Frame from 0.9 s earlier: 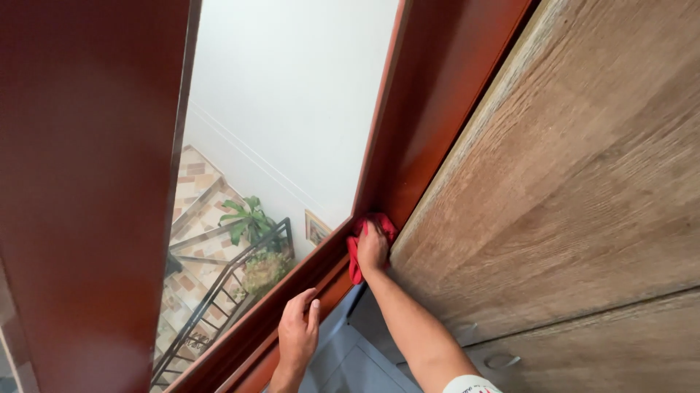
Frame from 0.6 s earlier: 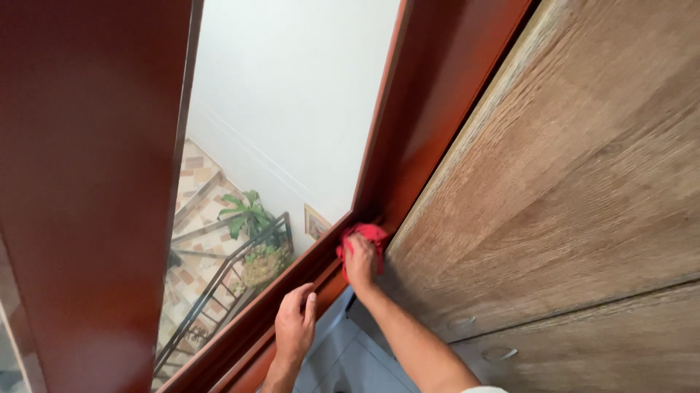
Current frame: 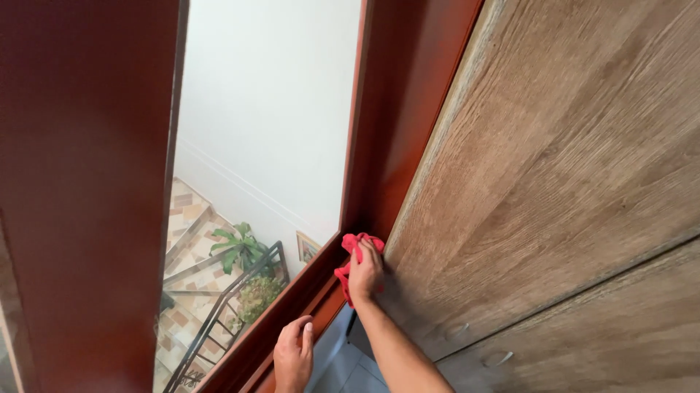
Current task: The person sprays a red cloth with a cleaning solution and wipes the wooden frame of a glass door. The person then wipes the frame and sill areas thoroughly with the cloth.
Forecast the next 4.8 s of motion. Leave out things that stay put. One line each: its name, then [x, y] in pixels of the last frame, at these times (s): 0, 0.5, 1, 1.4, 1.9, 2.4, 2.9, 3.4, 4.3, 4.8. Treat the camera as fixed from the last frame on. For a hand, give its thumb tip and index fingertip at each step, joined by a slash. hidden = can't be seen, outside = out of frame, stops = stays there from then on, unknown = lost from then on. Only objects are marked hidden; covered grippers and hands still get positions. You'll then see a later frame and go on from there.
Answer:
red cloth: [355, 257] [342, 284] [288, 344] outside outside [247, 381] [330, 283] [290, 344] outside outside
left hand: [307, 325]/[310, 318] [289, 332]/[290, 322] outside/[234, 387] outside outside outside [273, 374]/[277, 363] outside outside outside
right hand: [355, 251]/[356, 244] [316, 298]/[312, 290] [265, 375]/[254, 369] outside outside outside [328, 305]/[311, 298] [272, 370]/[261, 369] outside outside

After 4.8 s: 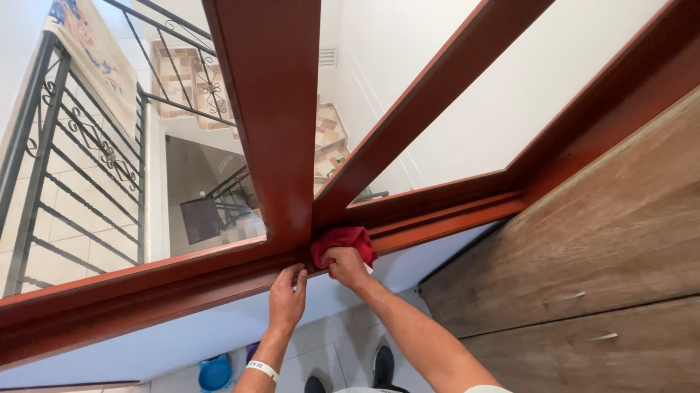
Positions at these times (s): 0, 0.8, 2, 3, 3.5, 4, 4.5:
red cloth: [345, 243] [363, 289] [378, 379] outside outside outside hidden
left hand: [303, 270]/[303, 266] [368, 291]/[348, 273] outside outside outside outside unknown
right hand: [336, 265]/[323, 263] [378, 268]/[366, 249] [373, 375]/[372, 373] outside outside outside unknown

